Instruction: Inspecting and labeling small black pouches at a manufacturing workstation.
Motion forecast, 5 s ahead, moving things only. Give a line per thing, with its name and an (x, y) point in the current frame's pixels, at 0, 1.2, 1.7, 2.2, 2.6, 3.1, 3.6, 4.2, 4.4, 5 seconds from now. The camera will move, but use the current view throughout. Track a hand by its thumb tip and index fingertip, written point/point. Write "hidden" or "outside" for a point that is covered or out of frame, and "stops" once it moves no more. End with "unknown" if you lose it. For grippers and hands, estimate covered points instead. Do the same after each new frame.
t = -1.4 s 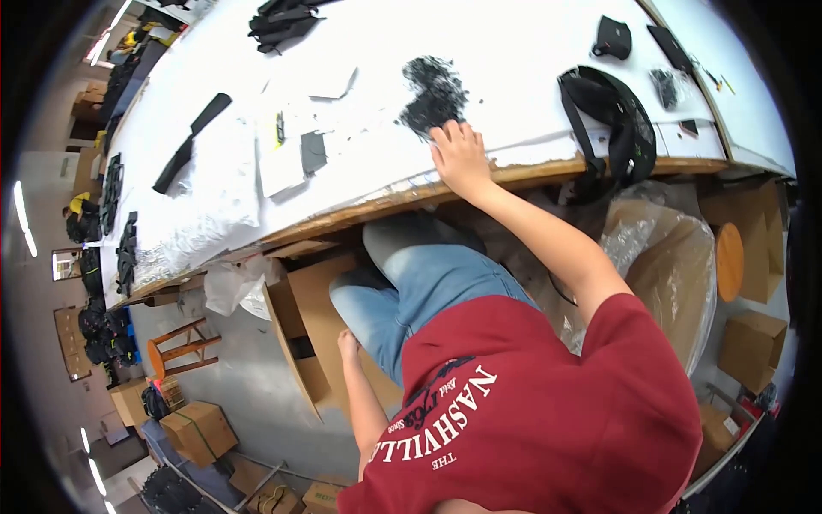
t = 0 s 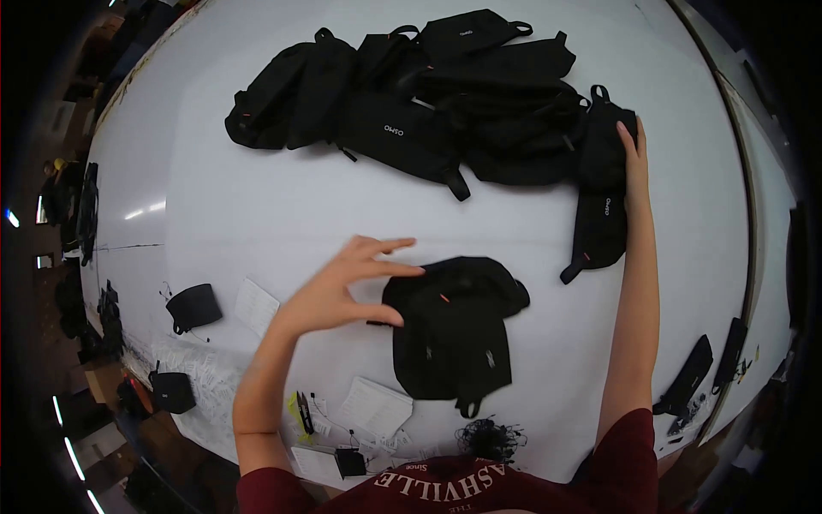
pile of black pouches: (430, 105) (461, 212) (471, 281) stops
thin black tag string: hidden hidden hidden (514, 441) (514, 433) (541, 458) (464, 498) outside outside outside
left hand: (384, 291)/(396, 242) (363, 207)/(361, 166) (354, 420)/(321, 388) (357, 432)/(324, 416) (359, 425)/(339, 415) (327, 411)/(323, 411) (352, 482)/(353, 474) outside outside unknown
right hand: (625, 129)/(634, 122) (518, 168)/(516, 143) (584, 398)/(583, 390) (512, 445)/(521, 441) (515, 436)/(521, 435) (537, 456)/(539, 449) (471, 502)/(468, 494) (456, 510)/(460, 505) outside outside

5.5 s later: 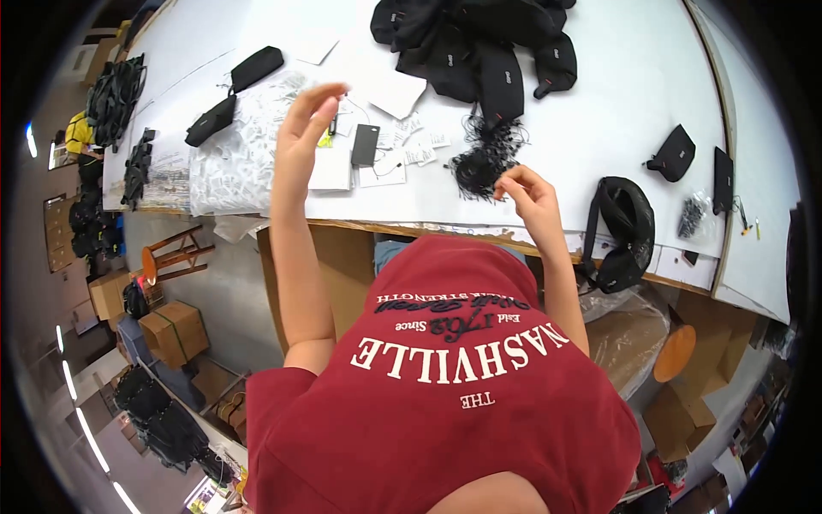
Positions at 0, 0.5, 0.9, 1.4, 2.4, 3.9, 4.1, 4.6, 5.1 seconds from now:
black zip pouch with loop: (501, 81) (501, 81) (501, 81) (501, 81) (501, 81) (503, 94) (513, 141) (505, 161) (503, 160)
black and white hang tag cards: (330, 170) (327, 166) (320, 159) (309, 152) (433, 200) (524, 190) (541, 187) (519, 191) (490, 198)
thin black tag string: (498, 188) (489, 185) (499, 190) (488, 192) (464, 185) (538, 169) (510, 177) (488, 189) (500, 177)
left hand: (332, 112)/(329, 96) (349, 179)/(302, 156) (339, 173)/(295, 154) (333, 164)/(288, 147) (442, 205)/(438, 196) (495, 125)/(490, 125) (498, 155)/(504, 155) (481, 186)/(484, 178) (481, 164)/(481, 164)
right hand: (503, 180)/(501, 187) (494, 180)/(493, 189) (504, 188)/(502, 196) (491, 188)/(489, 196) (466, 195)/(469, 197) (540, 173)/(523, 171) (515, 183)/(512, 182) (488, 196)/(488, 195) (525, 187)/(521, 181)

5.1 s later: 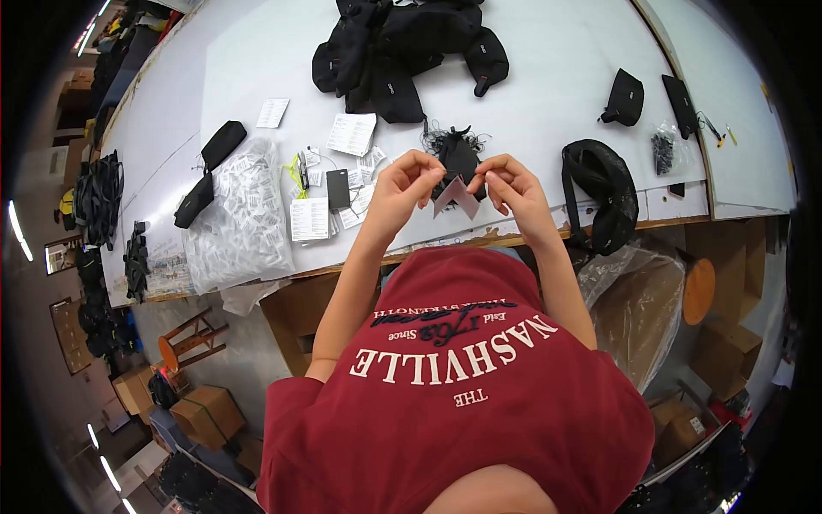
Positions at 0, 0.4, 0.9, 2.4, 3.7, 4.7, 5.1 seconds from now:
black zip pouch with loop: (459, 161) (457, 166) (455, 170) (475, 220) (472, 205) (453, 209) (455, 210)
black and white hang tag cards: (456, 198) (448, 214) (455, 218) (461, 249) hidden (499, 210) (499, 210)
left hand: (438, 170)/(439, 170) (453, 180)/(451, 181) (455, 181)/(451, 181) (441, 229)/(451, 220) (450, 236)/(437, 222) (430, 230)/(420, 221) (430, 231)/(422, 219)
right hand: (486, 177)/(481, 173) (477, 178)/(473, 171) (470, 178)/(470, 176) (488, 204)/(498, 202) (658, 196)/(668, 198) (656, 202)/(678, 212) (657, 203)/(679, 213)

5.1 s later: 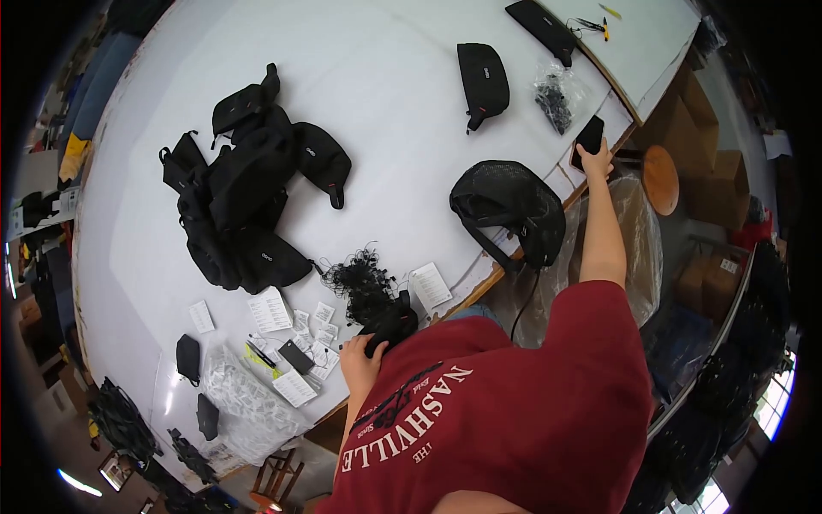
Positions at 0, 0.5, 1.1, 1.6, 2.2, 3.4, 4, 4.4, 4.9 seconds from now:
black zip pouch with loop: (390, 325) (387, 325) (390, 375) (370, 380) (367, 387) (399, 383) (403, 382) (404, 384) (400, 368)
black and white hang tag cards: (429, 285) (429, 285) (435, 288) (440, 290) (407, 330) (366, 231) (370, 223) (379, 245) hidden
thin black tag string: hidden hidden hidden (397, 326) hidden (410, 298) (417, 296) (428, 304) hidden
left hand: (384, 344)/(371, 338) (381, 343)/(369, 341) (383, 406)/(371, 398) (367, 399)/(361, 376) (365, 399)/(364, 387) (397, 410)/(389, 399) (399, 406)/(392, 395) (402, 408)/(394, 397) (383, 384)/(377, 382)
right hand: (576, 144)/(603, 137) (573, 142)/(602, 133) (422, 364)/(387, 353) (423, 333)/(414, 336) (416, 393)/(396, 349) (365, 269)/(383, 294) (371, 268)/(375, 284) (383, 285)/(392, 314) (386, 368)/(392, 346)

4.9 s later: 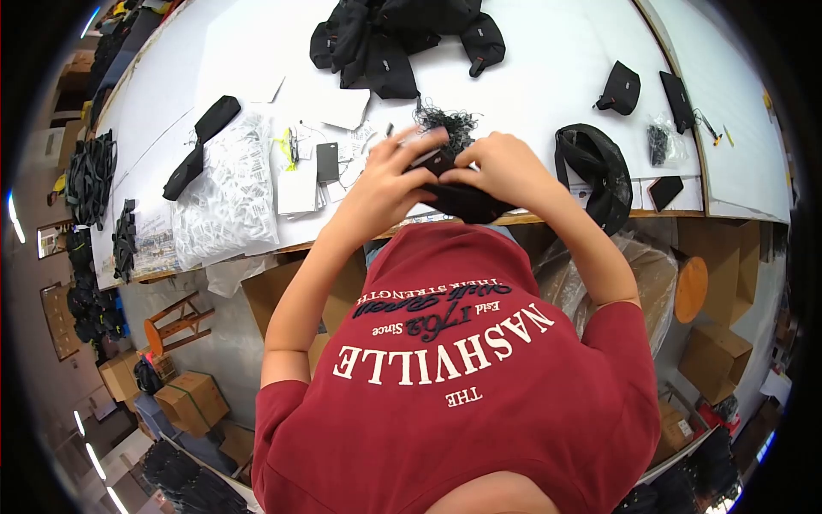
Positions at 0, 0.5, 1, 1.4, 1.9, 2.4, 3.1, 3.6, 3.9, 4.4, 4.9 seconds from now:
black zip pouch with loop: (460, 190) (445, 196) (449, 180) (441, 159) (398, 128) (430, 159) (421, 184) (414, 146) (421, 153) (388, 126) (392, 129)
left hand: (429, 196)/(431, 183) (407, 151)/(404, 144) (340, 151)/(336, 145) (427, 152)/(425, 134) (383, 119)/(389, 110) (427, 145)/(431, 138) (418, 119)/(432, 107) (399, 67)/(409, 72) (426, 70)/(433, 67) (379, 34)/(399, 39) (393, 45)/(406, 49)
right hand: (448, 178)/(464, 170) (460, 213)/(481, 197) (479, 194)/(490, 188) (469, 182)/(472, 172) (448, 149)/(464, 164) (474, 100)/(478, 89) (447, 123)/(447, 118) (441, 124)/(448, 120) (450, 114)/(457, 108) (421, 192)/(423, 185) (409, 192)/(411, 185)

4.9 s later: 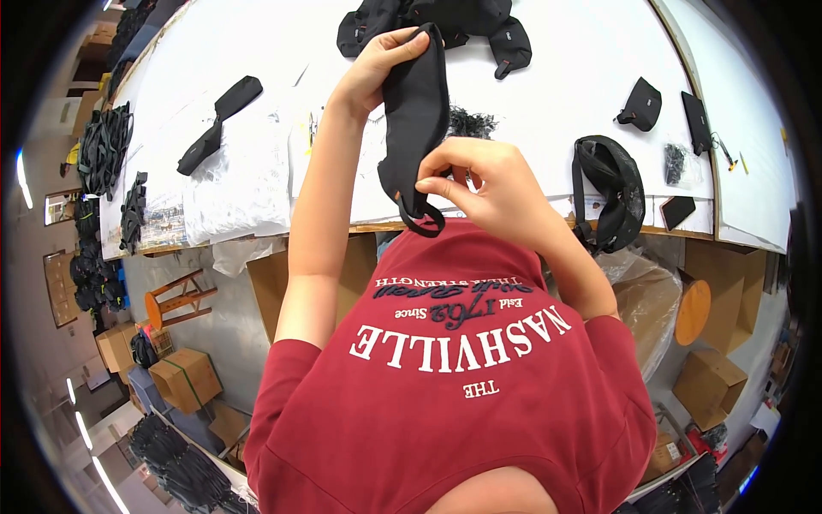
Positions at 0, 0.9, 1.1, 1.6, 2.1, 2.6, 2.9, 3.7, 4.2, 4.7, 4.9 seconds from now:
black zip pouch with loop: (416, 121) (443, 117) (425, 111) (415, 113) (439, 138) (433, 117) (423, 101) (449, 175) (451, 185) (460, 167) (457, 167)
left hand: (424, 39)/(435, 44) (427, 130)/(444, 129) (422, 132)/(429, 122) (427, 155)/(429, 134) (436, 149)/(445, 143) (424, 118)/(440, 117) (413, 104)/(429, 102) (406, 177)/(397, 136) (388, 164)/(391, 164) (398, 165)/(406, 159) (396, 159)/(402, 152)
right hand: (429, 184)/(432, 177) (450, 176)/(455, 169) (450, 174)/(455, 165) (459, 163)/(466, 157) (476, 120)/(480, 117) (464, 150)/(466, 148) (449, 178)/(452, 172) (503, 172)/(480, 179) (509, 186)/(502, 165) (508, 168)/(509, 136) (510, 171)/(511, 147)

